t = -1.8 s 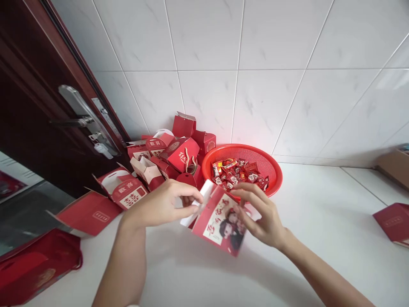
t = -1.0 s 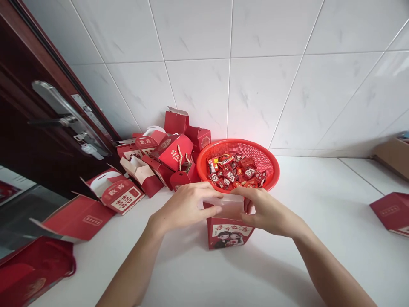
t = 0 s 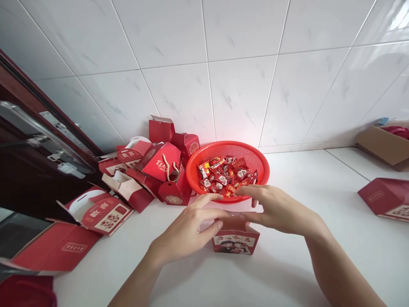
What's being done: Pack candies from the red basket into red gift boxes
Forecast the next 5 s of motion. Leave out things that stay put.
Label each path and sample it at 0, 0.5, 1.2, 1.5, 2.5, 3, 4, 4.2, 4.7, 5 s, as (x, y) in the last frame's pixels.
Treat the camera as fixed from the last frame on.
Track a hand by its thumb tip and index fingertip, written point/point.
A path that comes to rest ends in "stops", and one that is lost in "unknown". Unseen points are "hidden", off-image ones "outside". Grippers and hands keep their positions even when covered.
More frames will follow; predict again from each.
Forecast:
bunch of red wrapped candies: hidden (222, 179) (224, 183) (226, 177) (238, 168) (243, 158) (254, 155) (260, 154) (259, 154) (255, 155)
left hand: (220, 221)/(233, 219) (215, 177)/(217, 175) (219, 189)/(224, 184) (221, 182)/(229, 177) (236, 170)/(237, 162) (215, 162)/(217, 158) (222, 165)/(225, 157) (218, 170)/(220, 168) (222, 162)/(220, 159) (225, 167)/(223, 165)
right hand: (241, 212)/(236, 202) (244, 184)/(240, 184) (241, 182)/(239, 182) (242, 181)/(238, 181) (236, 172)/(237, 172) (243, 159)/(245, 162) (250, 157)/(256, 159) (254, 156)/(261, 158) (254, 157)/(259, 158) (252, 158)/(257, 159)

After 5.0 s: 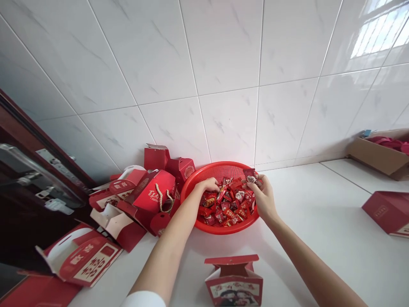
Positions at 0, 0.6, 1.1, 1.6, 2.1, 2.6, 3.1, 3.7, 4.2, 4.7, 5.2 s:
left hand: (223, 189)/(221, 187) (226, 180)/(228, 179) (218, 182)/(224, 183) (218, 178)/(218, 181) (216, 180)/(224, 176) (219, 194)/(224, 187) (223, 185)/(224, 186) (225, 195)/(228, 191) (240, 188)/(238, 180) stops
right hand: (247, 180)/(253, 181) (245, 179)/(249, 177) (245, 179)/(247, 177) (244, 180)/(247, 178) (244, 181)/(246, 178) (243, 181)/(246, 178) (243, 181)/(246, 179) (243, 182)/(246, 179) (242, 181)/(246, 178) (239, 186)/(244, 178) (241, 181)/(242, 178)

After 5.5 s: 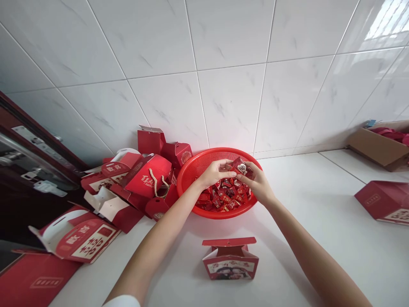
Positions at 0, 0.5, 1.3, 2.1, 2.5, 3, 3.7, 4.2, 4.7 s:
bunch of red wrapped candies: (240, 167) (239, 168) (243, 166) (245, 165) stops
left hand: (239, 174)/(238, 165) (238, 170)/(237, 168) (225, 184)/(228, 182) (218, 178)/(222, 181) (225, 186)/(230, 184) (225, 186)/(231, 184) (235, 177)/(238, 175) (235, 176)/(239, 169) (238, 172)/(238, 166)
right hand: (235, 173)/(237, 165) (235, 173)/(237, 167) (238, 170)/(240, 166) (240, 169)/(242, 165) (240, 170)/(242, 165) (240, 170)/(242, 165) (241, 169)/(243, 165) (242, 167)/(245, 164) (244, 165)/(247, 164)

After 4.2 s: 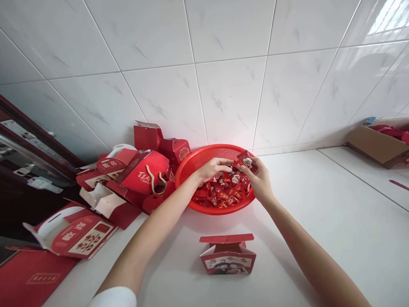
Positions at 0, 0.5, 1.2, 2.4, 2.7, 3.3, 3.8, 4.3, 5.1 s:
bunch of red wrapped candies: (245, 161) (246, 161) (247, 161) (248, 161) (241, 166) (239, 169) (246, 158) (243, 165) (255, 159)
left hand: (234, 173)/(237, 165) (237, 169)/(236, 163) (235, 161)/(233, 163) (231, 174)/(233, 166) (220, 191)/(220, 184) (220, 158)/(217, 161) (225, 166)/(221, 168) (227, 167)/(227, 167) (231, 196)/(244, 188)
right hand: (241, 164)/(244, 161) (242, 162)/(246, 161) (243, 161)/(247, 160) (243, 161)/(248, 161) (235, 169)/(238, 166) (235, 173)/(237, 169) (242, 163)/(242, 157) (240, 169)/(240, 161) (254, 161)/(255, 156)

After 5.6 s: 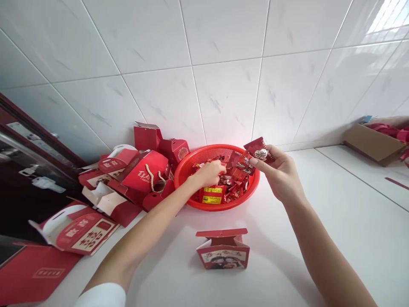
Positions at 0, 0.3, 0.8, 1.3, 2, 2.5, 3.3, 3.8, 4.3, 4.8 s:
bunch of red wrapped candies: (251, 156) (250, 157) (251, 157) (251, 154) (239, 160) (236, 164) (247, 157) stops
red snack packet with yellow label: (212, 195) (212, 195) (212, 195) (212, 195) (212, 195) (212, 195) (208, 165) (216, 172) (218, 174) (221, 163)
left hand: (214, 176)/(223, 177) (202, 172)/(212, 171) (218, 176)/(222, 178) (217, 163)/(214, 165) (215, 164)/(214, 169) (222, 169)/(222, 168) (206, 167)/(202, 167) (208, 189)/(215, 193) (212, 200)/(214, 195) (214, 179)/(213, 175)
right hand: (250, 158)/(251, 153) (248, 158)/(249, 152) (249, 157)/(250, 153) (248, 155)/(251, 153) (235, 163)/(235, 159) (230, 166)/(232, 159) (242, 158)/(245, 153) stops

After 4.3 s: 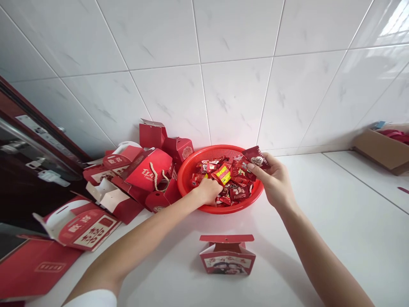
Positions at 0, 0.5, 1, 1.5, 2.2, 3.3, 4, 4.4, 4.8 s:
bunch of red wrapped candies: (251, 160) (251, 159) (252, 159) (251, 159) (250, 161) (251, 159) (241, 171) (243, 180) (258, 250)
red snack packet with yellow label: (222, 175) (226, 164) (228, 161) stops
orange-red wrapped candy: hidden hidden hidden hidden hidden (223, 191) (217, 183) (218, 193) (233, 248)
left hand: (215, 202)/(217, 196) (218, 180)/(217, 176) (218, 198)/(223, 193) (212, 178)/(219, 177) (218, 197)/(225, 196) (223, 195)/(227, 192) (231, 189)/(219, 180) (212, 202)/(212, 190) (222, 243)/(230, 250)
right hand: (247, 162)/(249, 159) (249, 161)/(250, 157) (250, 160)/(251, 157) (248, 161)/(249, 157) (246, 163)/(248, 158) (248, 161)/(249, 157) (241, 174)/(236, 166) (244, 183)/(237, 172) (268, 235)/(258, 226)

